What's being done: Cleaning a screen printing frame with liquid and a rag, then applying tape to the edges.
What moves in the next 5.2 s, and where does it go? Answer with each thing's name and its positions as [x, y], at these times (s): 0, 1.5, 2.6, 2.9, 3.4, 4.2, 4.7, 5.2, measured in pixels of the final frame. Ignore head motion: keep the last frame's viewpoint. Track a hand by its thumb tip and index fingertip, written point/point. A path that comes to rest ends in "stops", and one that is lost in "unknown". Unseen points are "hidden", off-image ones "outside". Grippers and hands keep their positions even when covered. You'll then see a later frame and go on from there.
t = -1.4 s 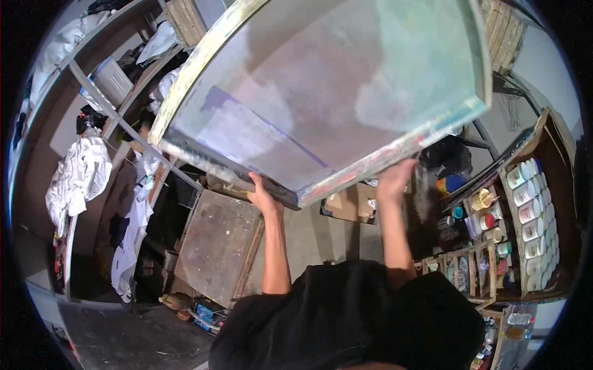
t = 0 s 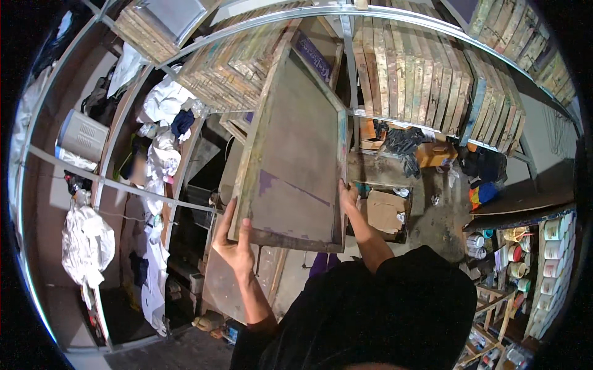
wooden screen frame with grey-green mesh and a thin purple stripe: [296, 153] [324, 68] [318, 54] [322, 47] [314, 32] [290, 28] [304, 34] [312, 59]
left hand: [246, 219]/[230, 203] [289, 53]/[282, 41] [296, 53]/[293, 46] [299, 52]/[294, 44] [299, 53]/[294, 44] [303, 52]/[297, 43] [296, 52]/[290, 42] [281, 60]/[276, 48]
right hand: [338, 180]/[344, 183] [351, 100]/[354, 102] [324, 122]/[320, 122] [305, 134]/[301, 137] [294, 167]/[291, 174] [296, 128]/[296, 136] [295, 85]/[289, 86] [326, 92]/[329, 91]

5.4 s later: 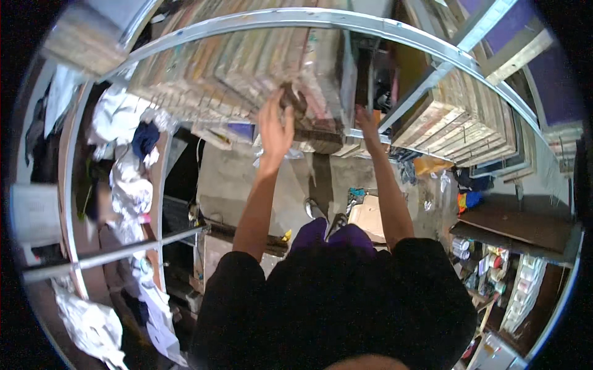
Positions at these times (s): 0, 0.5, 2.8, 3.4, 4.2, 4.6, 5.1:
left hand: [287, 110]/[279, 94] [192, 187]/[197, 184] [197, 98]/[186, 89] [239, 81]/[233, 67] [464, 149]/[469, 143] [527, 146]/[527, 136] unknown
right hand: [361, 111]/[358, 109] [365, 122]/[361, 119] [369, 118]/[385, 114] [316, 138]/[321, 125] unknown

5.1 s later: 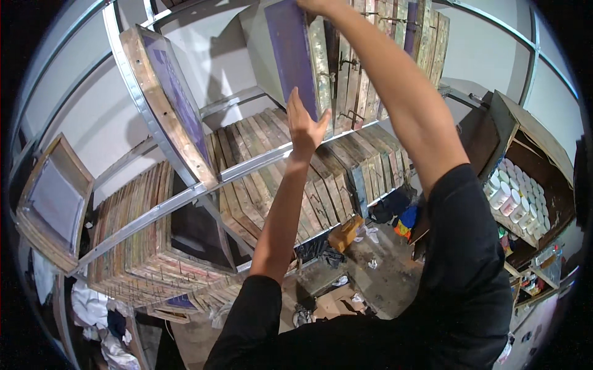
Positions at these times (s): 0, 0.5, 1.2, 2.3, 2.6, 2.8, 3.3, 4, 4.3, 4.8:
wooden screen frame with half purple, half white mesh: [287, 55] [258, 64] [297, 77] hidden hidden hidden outside [475, 339] [487, 307] [489, 295]
left hand: [327, 111]/[296, 89] [322, 97]/[276, 79] [391, 159]/[331, 120] unknown

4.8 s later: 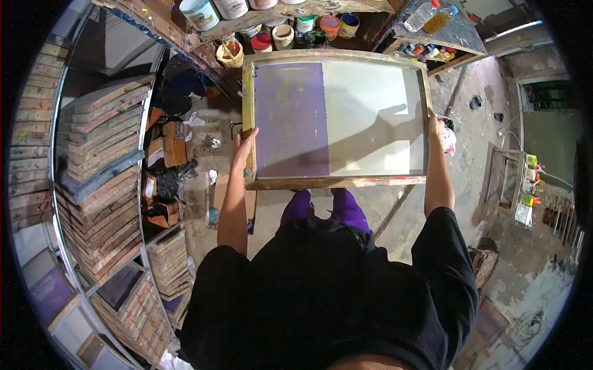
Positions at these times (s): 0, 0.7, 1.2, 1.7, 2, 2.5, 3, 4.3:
blue-capped plastic bottle of amber liquid: [439, 20] [439, 20] [439, 20] [440, 25] [437, 24] [428, 68] [311, 85] [299, 51]
left hand: [256, 129]/[250, 133] [260, 143]/[244, 143] [281, 181]/[260, 179] [274, 195]/[252, 194] [278, 200]/[257, 201] [270, 179]/[250, 178] [275, 179]/[258, 173] [269, 181]/[257, 172]
right hand: [428, 106]/[428, 117] [420, 109]/[424, 108] [409, 105]/[415, 88] [441, 23]/[446, 19] [433, 19]/[443, 19] [422, 73]/[424, 71] [314, 88]/[310, 74] [294, 53]/[288, 49]

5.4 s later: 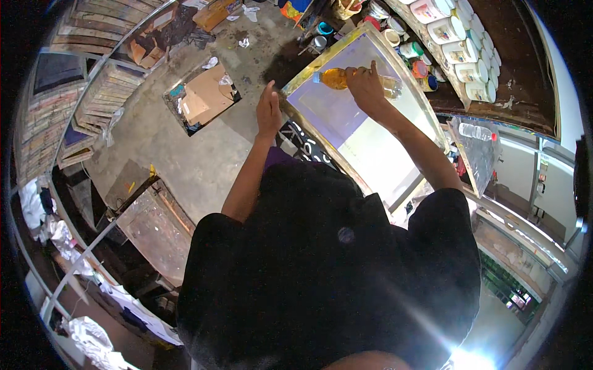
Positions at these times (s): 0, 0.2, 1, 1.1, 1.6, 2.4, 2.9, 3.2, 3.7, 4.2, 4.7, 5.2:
blue-capped plastic bottle of amber liquid: [358, 82] [350, 88] [371, 126] [374, 132] [393, 159] [387, 149] [426, 109] [436, 123] [429, 104] [412, 68] [402, 49] [411, 85]
left hand: [275, 93]/[273, 83] [272, 100]/[271, 86] [270, 110]/[260, 97] [265, 116]/[256, 105] [265, 127]/[257, 116] [273, 123]/[264, 112] [273, 110]/[264, 98] [268, 95]/[258, 82] [264, 91]/[255, 80] [257, 95]/[250, 85] [254, 93]/[248, 84] [259, 92]/[254, 83]
right hand: [358, 83]/[354, 71] [349, 87]/[346, 79] [371, 128]/[365, 117] [375, 132]/[368, 120] [393, 160]/[389, 150] [388, 153]/[388, 143] [424, 112]/[426, 104] [436, 127]/[437, 122] [428, 108]/[429, 104] [411, 74]/[413, 68] [403, 60]/[405, 54] [410, 86]/[413, 81]

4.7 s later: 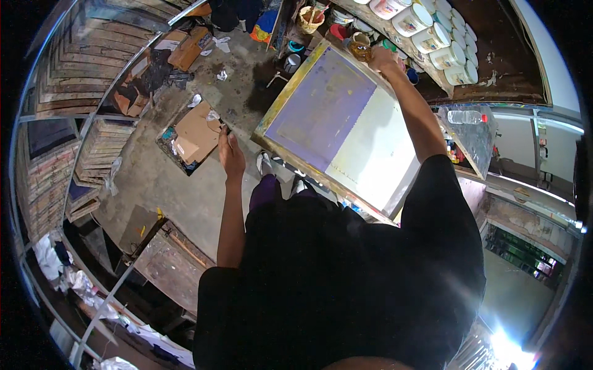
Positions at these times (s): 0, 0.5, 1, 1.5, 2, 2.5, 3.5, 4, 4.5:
blue-capped plastic bottle of amber liquid: [369, 52] [385, 88] [385, 125] [387, 115] [352, 86] [323, 73] [324, 126] [326, 147] [358, 157]
left hand: [232, 135]/[226, 127] [237, 134]/[231, 125] [236, 130]/[233, 120] [235, 129]/[233, 118] [232, 127]/[228, 118] [228, 131]/[226, 120] [243, 157]/[241, 149] [247, 181]/[243, 172] [254, 177]/[250, 169]
right hand: [372, 64]/[373, 57] [385, 90]/[387, 83] [378, 118]/[382, 117] [382, 105]/[381, 109] [355, 74]/[348, 75] [325, 62]/[319, 63] [319, 130]/[317, 120] [324, 155]/[321, 142] [369, 161]/[360, 152]

